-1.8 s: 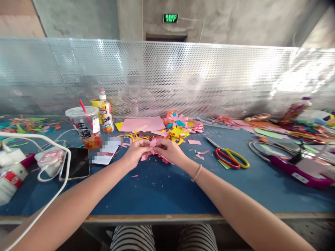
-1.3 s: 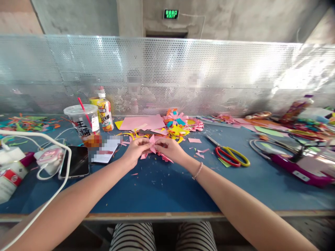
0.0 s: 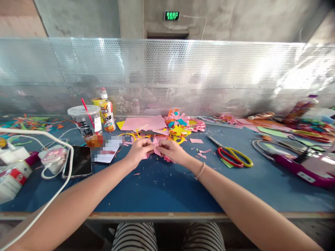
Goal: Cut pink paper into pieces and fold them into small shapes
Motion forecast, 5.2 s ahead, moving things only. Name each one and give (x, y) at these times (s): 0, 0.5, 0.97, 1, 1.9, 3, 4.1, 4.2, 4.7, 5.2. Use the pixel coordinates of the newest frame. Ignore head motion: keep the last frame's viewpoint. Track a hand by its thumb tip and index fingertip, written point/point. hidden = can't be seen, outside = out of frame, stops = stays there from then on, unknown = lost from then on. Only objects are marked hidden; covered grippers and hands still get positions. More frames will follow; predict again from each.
folded pink paper piece: (155, 146) (157, 146) (160, 163) (162, 164) (162, 164) (156, 161) (136, 171) stops
folded pink paper piece: hidden (148, 142) (152, 145) (152, 144) (156, 142) hidden (158, 169) (159, 169) (159, 161) (155, 163)
left hand: (158, 145)/(154, 148) (154, 145)/(151, 148) (153, 147)/(149, 149) (153, 146)/(149, 148) (157, 146)/(154, 146) (156, 160)/(157, 161) (158, 175)/(161, 169) (158, 172)/(160, 170) (157, 160)/(155, 162) (159, 155)/(157, 155)
right hand: (157, 148)/(160, 154) (160, 147)/(165, 152) (160, 155)/(167, 160) (160, 153)/(167, 159) (159, 146)/(160, 148) (162, 144)/(169, 145) (170, 155)/(173, 157) (170, 153)/(173, 156) (165, 160)/(171, 156) (161, 151)/(168, 154)

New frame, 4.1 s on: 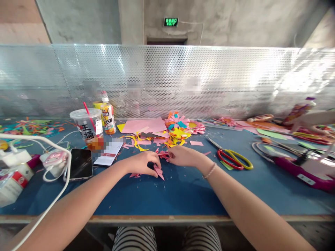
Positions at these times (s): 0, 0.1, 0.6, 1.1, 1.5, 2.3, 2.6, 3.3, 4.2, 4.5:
folded pink paper piece: (159, 171) (159, 171) (159, 163) (155, 165) stops
folded pink paper piece: hidden hidden hidden (160, 150) (156, 153) (146, 158) (140, 162) stops
left hand: (159, 177)/(161, 172) (159, 174)/(160, 173) (158, 162)/(155, 164) (159, 158)/(157, 157) (157, 156)/(156, 155) (145, 155)/(146, 150) (142, 151)/(139, 151) (150, 150)/(147, 152) (145, 149)/(144, 150) (144, 149)/(144, 145)
right hand: (170, 158)/(173, 159) (170, 155)/(173, 159) (165, 162)/(171, 158) (161, 153)/(168, 156) (160, 157)/(162, 157) (161, 154)/(157, 155) (162, 151)/(159, 151) (162, 147)/(160, 149) (165, 153)/(163, 155) (166, 151)/(164, 155)

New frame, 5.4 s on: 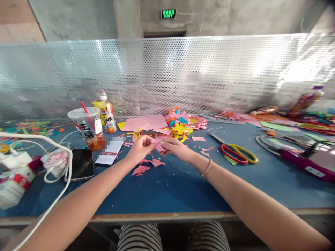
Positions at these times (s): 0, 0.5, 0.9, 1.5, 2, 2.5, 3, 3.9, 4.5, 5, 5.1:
folded pink paper piece: hidden hidden hidden (144, 146) (145, 145) (150, 148) (152, 155) stops
folded pink paper piece: (160, 146) (160, 143) (159, 152) (160, 152) (160, 152) (163, 154) stops
left hand: (156, 144)/(153, 143) (149, 149)/(155, 145) (145, 150)/(150, 149) (139, 148)/(145, 147) (143, 146)/(142, 146) (145, 149)/(147, 146) (146, 151)/(146, 152) (149, 150)/(150, 151) (159, 146)/(156, 151) (154, 148)/(156, 149) (153, 150)/(154, 147)
right hand: (159, 145)/(159, 149) (163, 146)/(166, 149) (163, 153)/(162, 155) (164, 150)/(162, 153) (164, 152)/(162, 153) (171, 142)/(168, 143) (175, 150)/(175, 150) (178, 148)/(168, 149) (163, 150)/(158, 149) (174, 146)/(172, 147) (176, 149)/(173, 149)

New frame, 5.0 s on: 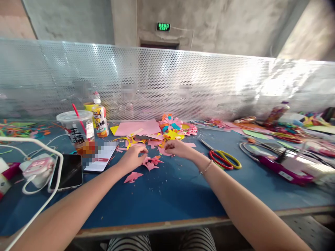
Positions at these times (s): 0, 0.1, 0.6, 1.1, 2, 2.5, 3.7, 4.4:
small pink paper strip: hidden hidden hidden hidden hidden (158, 146) (150, 147) (153, 150)
left hand: (147, 155)/(148, 155) (145, 156)/(147, 153) (143, 154)/(144, 157) (143, 154)/(143, 158) (143, 156)/(143, 160) (150, 150)/(150, 148) (149, 151)/(147, 149) (151, 151)/(152, 150)
right hand: (166, 153)/(164, 153) (168, 155)/(165, 155) (166, 155)/(164, 157) (173, 143)/(174, 149) (178, 148)/(178, 150) (159, 148)/(158, 149) (158, 149)/(153, 144) (149, 153)/(150, 149)

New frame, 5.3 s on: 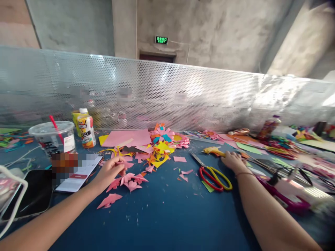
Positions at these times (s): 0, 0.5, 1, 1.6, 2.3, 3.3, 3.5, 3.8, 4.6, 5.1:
yellow hot glue gun: (214, 151) (205, 130) (159, 145) (149, 154) (149, 154) (164, 164) (164, 173) stops
right hand: (221, 155)/(223, 156) (211, 140)/(213, 137) (158, 154)/(164, 150) (154, 159)/(160, 155) (156, 160)/(159, 157) (168, 163)/(170, 156) (148, 168)/(146, 166) (139, 179)/(138, 176) (145, 178)/(140, 175) (148, 179)/(139, 171)

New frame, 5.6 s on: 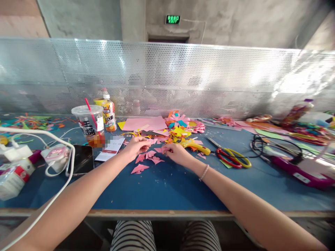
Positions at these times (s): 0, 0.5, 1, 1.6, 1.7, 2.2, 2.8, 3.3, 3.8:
folded pink paper piece: (161, 150) (162, 149) (163, 141) (161, 142) (161, 142) (163, 141) stops
left hand: (151, 142)/(149, 142) (152, 143)/(149, 142) (154, 143)/(151, 142) (156, 145)/(153, 144) (157, 145)/(154, 144) (158, 144)/(156, 144) stops
right hand: (166, 151)/(162, 153) (164, 148)/(166, 147) (164, 143)/(168, 144) (162, 146)/(167, 145) (162, 145)/(167, 145) (164, 144)/(168, 145) (166, 142)/(169, 143) stops

